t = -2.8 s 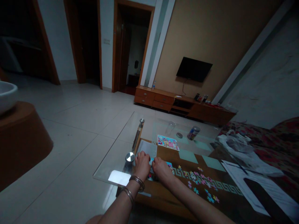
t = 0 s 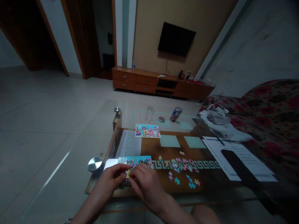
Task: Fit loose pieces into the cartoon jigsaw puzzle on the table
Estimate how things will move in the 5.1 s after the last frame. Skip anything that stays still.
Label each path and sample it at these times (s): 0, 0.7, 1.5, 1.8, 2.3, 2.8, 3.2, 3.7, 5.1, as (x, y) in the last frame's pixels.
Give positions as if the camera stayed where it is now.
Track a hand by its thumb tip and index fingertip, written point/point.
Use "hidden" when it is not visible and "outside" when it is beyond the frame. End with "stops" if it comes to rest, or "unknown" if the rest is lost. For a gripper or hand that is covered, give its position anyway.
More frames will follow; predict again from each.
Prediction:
yellow jigsaw piece: (128, 174) (162, 180) (165, 178) stops
left hand: (130, 175)/(131, 169) (141, 177)/(139, 177) (141, 169)/(136, 170) (140, 169)/(136, 169) (138, 168)/(134, 168) (140, 169)/(135, 169) (138, 171)/(134, 170) (140, 171)/(137, 172) (140, 175)/(138, 175)
right hand: (130, 178)/(130, 179) (166, 184)/(166, 188) (187, 154)/(184, 152) (184, 154)/(184, 155) (190, 152)/(187, 151) (189, 164)/(186, 163) (187, 170)/(189, 170) (200, 156)/(197, 158) (186, 169)/(180, 166)

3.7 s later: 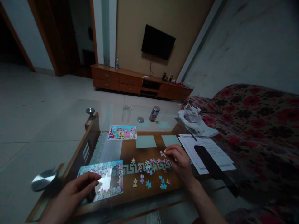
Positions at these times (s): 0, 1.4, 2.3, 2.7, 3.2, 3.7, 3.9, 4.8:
pale blue and pink jigsaw piece: hidden hidden hidden hidden hidden hidden (123, 167) (85, 173)
left hand: (100, 180)/(100, 181) (101, 185)/(102, 184) (101, 185)/(101, 185) (102, 184)/(102, 184) (91, 178)/(93, 176) (75, 172)/(78, 170) (76, 177)/(82, 173) (80, 174)/(82, 168)
right hand: (168, 154)/(165, 157) (158, 169)/(154, 167) (152, 170)/(148, 170) (154, 166)/(151, 165) (154, 171)/(152, 169) (146, 163)/(144, 164) (126, 164)/(125, 167) (94, 167)/(91, 170)

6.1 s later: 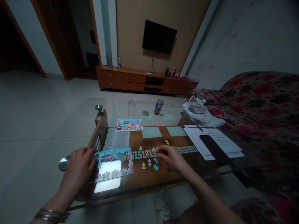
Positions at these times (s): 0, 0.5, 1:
right hand: (158, 156)/(155, 157) (165, 160)/(161, 161) (155, 168)/(149, 166)

